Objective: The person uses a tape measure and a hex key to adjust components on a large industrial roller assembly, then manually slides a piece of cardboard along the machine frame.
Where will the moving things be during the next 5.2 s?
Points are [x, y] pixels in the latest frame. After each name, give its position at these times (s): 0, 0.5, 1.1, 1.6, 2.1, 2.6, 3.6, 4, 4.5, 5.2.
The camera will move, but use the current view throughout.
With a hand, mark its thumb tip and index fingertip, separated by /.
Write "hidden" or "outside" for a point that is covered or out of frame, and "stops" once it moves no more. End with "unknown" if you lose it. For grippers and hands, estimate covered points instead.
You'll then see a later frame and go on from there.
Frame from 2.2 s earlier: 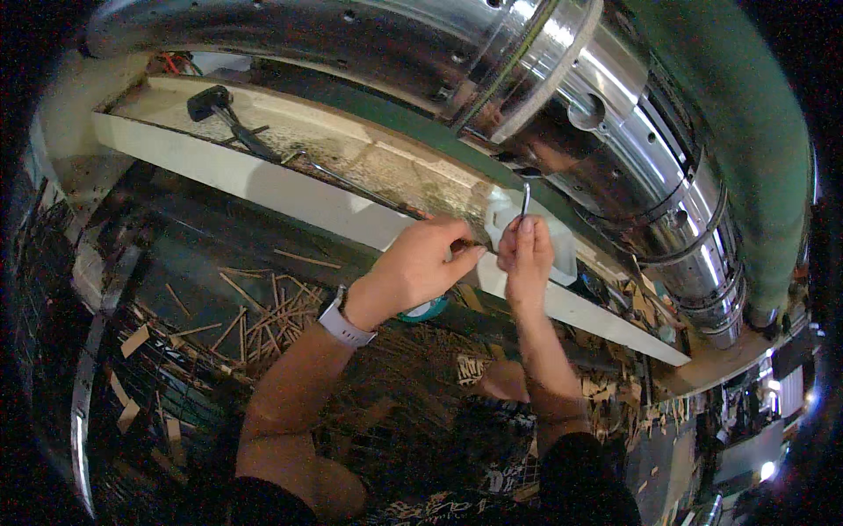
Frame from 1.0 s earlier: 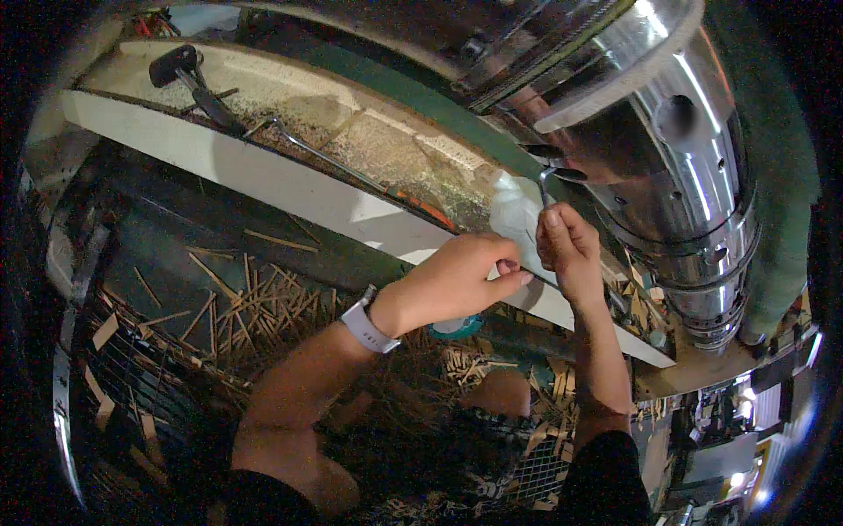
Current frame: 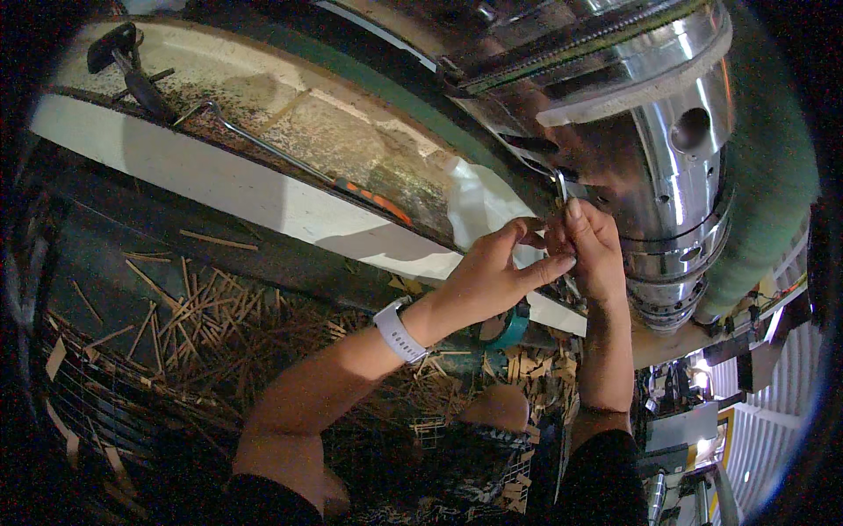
silver L-shaped hex key: [564, 197] [535, 192] [523, 199] [647, 287] [643, 284] [634, 282] [634, 295] [623, 301] [634, 284] [642, 279]
teal tape measure: [503, 323] [483, 319] [436, 345] [458, 337] [610, 301] [643, 333] [658, 332] [650, 340] hidden hidden
left hand: [566, 266]/[543, 247] [540, 251]/[525, 242] [485, 273]/[484, 270] [496, 276]/[491, 279] [622, 300]/[654, 270] [658, 313]/[661, 285] [686, 320]/[648, 283] [675, 316]/[626, 306] [628, 304]/[645, 296] [654, 281]/[671, 268]
right hand: [570, 202]/[557, 235] [543, 202]/[523, 236] [530, 209]/[509, 238] [639, 288]/[649, 276] [617, 259]/[628, 262] [604, 274]/[632, 262] [600, 279]/[617, 272] [594, 276]/[614, 260] [613, 281]/[627, 273] [622, 277]/[624, 268]

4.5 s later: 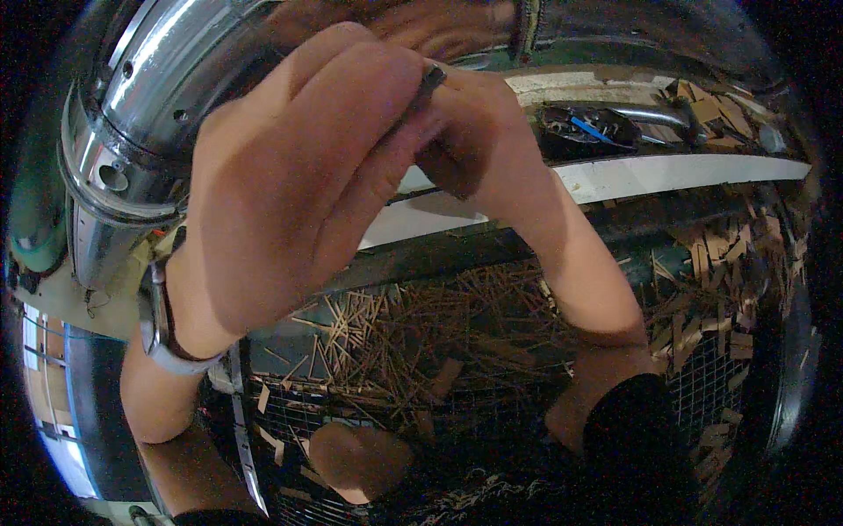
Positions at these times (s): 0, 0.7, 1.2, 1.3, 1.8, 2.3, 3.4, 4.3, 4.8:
silver L-shaped hex key: [427, 87] [522, 32] [496, 102] [521, 81] [538, 133] [564, 51] [412, 166] [504, 87] [483, 106]
teal tape measure: hidden hidden hidden hidden hidden [422, 261] [306, 298] hidden hidden
left hand: [410, 148]/[413, 94] [304, 103]/[305, 29] [378, 179]/[375, 105] [447, 177]/[443, 91] [506, 198]/[519, 177] [517, 146]/[525, 89] [374, 287]/[307, 209] [340, 229]/[325, 225] [338, 224]/[325, 221]
right hand: [395, 127]/[372, 103] [463, 80]/[444, 67] [437, 98]/[444, 80] [428, 92]/[450, 75] [450, 91]/[445, 52] [445, 95]/[426, 74] [446, 180]/[442, 154] [518, 100]/[538, 118] [492, 119]/[498, 161]

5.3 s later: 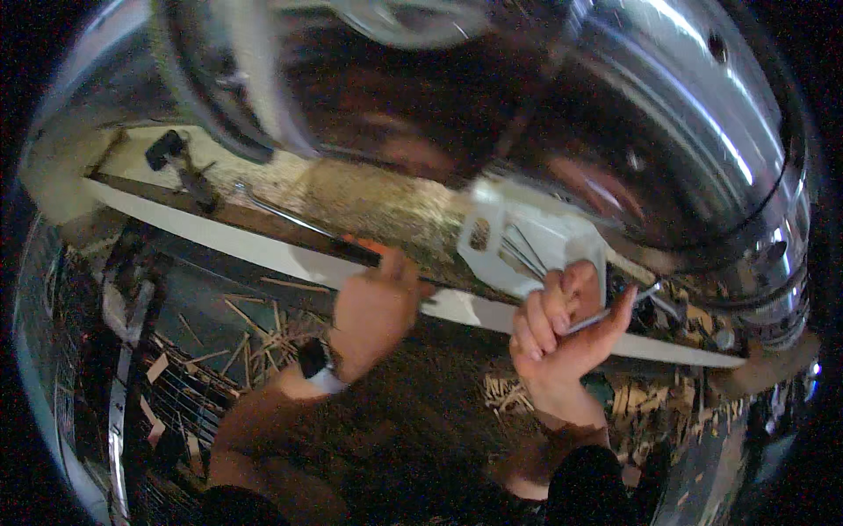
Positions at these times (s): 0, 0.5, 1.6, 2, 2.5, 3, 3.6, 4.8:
silver L-shaped hex key: [606, 313] [595, 310] [624, 267] [589, 316] [578, 302] [631, 312] [663, 279] [667, 280]
left hand: [424, 295]/[406, 282] [415, 278]/[399, 265] [415, 276]/[397, 265] [422, 279]/[398, 270] [409, 286]/[393, 273] [426, 282]/[413, 261] [407, 274]/[407, 267] [411, 286]/[403, 267]
right hand: [638, 286]/[579, 294] [562, 307]/[524, 333] [625, 287]/[609, 307] [627, 283]/[577, 289] [615, 285]/[548, 265] [638, 299]/[615, 310] [656, 290]/[644, 300] [665, 285]/[641, 307]

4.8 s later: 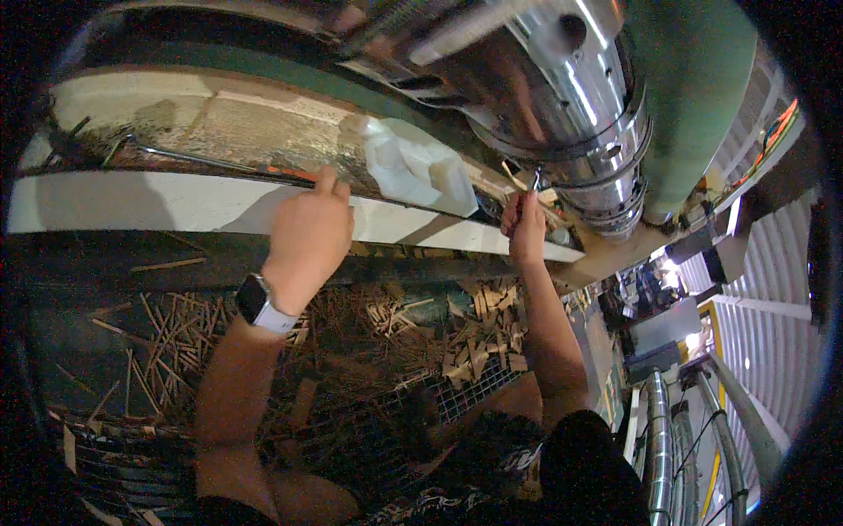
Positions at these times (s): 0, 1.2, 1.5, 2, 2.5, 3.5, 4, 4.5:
silver L-shaped hex key: [533, 187] [484, 141] [476, 126] [475, 125] [476, 131] [450, 124] [510, 221] [515, 215]
teal tape measure: hidden hidden hidden hidden hidden hidden [280, 273] [478, 258]
left hand: [346, 212]/[335, 197] [348, 214]/[337, 199] [348, 212]/[338, 196] [350, 213]/[341, 194] [350, 208]/[347, 194] [337, 214]/[334, 191] [312, 201]/[302, 180] [492, 226]/[496, 215]
right hand: [533, 190]/[516, 207] [488, 155]/[481, 181] [477, 137]/[476, 158] [472, 138]/[466, 166] [473, 138]/[459, 171] [455, 134]/[444, 175] [510, 241]/[513, 239] [510, 227]/[508, 225]

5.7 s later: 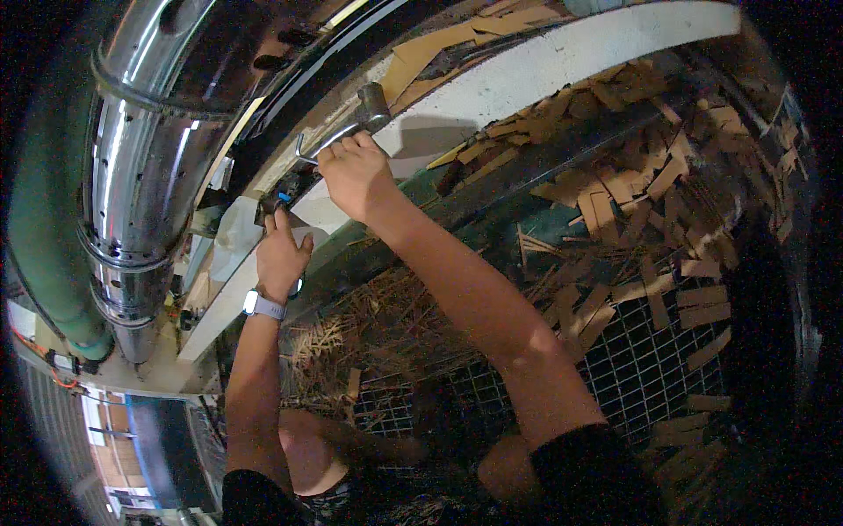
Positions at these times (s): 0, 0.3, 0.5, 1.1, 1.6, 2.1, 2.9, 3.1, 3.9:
silver L-shaped hex key: [306, 156] [314, 154] [327, 142] [339, 144] [333, 101] [334, 21] [276, 22] [257, 40] [291, 1]
teal tape measure: [296, 283] [298, 283] [299, 283] [302, 283] [294, 291] [279, 284] [224, 129] [229, 163] [229, 177]
left hand: [306, 238]/[280, 209] [307, 233]/[281, 210] [310, 228]/[289, 208] [299, 232]/[291, 216] [298, 237]/[285, 221] [293, 233]/[282, 230] [240, 58]/[211, 28] [199, 73]/[181, 49] [217, 99]/[194, 71]
right hand: [330, 166]/[331, 162] [335, 162]/[343, 160] [338, 156]/[351, 153] [345, 158]/[360, 158] [348, 131]/[339, 115] [314, 43]/[292, 38] [276, 55]/[265, 40] [283, 49]/[277, 33] [272, 30]/[279, 22]

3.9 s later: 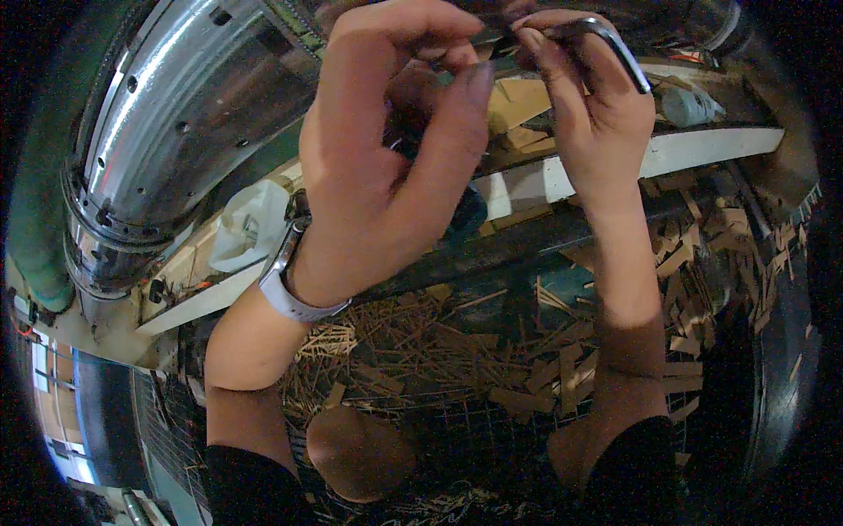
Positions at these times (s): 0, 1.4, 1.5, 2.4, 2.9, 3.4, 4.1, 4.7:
silver L-shaped hex key: [590, 28] [541, 27] [536, 28] hidden hidden hidden [512, 34] [485, 16]
teal tape measure: [465, 213] [523, 170] [521, 182] hidden hidden hidden [554, 177] [604, 143]
left hand: [497, 81]/[480, 7] [522, 5]/outside outside [581, 86]/[583, 58] [537, 79]/[541, 50] [604, 80]/[594, 52] [537, 56]/[510, 6] [454, 11]/[522, 3]
right hand: [541, 32]/[548, 28] [498, 64]/[502, 28] [498, 67]/[498, 36] [516, 53]/[518, 28] [504, 84]/[504, 53] [563, 27]/[521, 10] [545, 39]/[526, 13] [665, 50]/[624, 37]

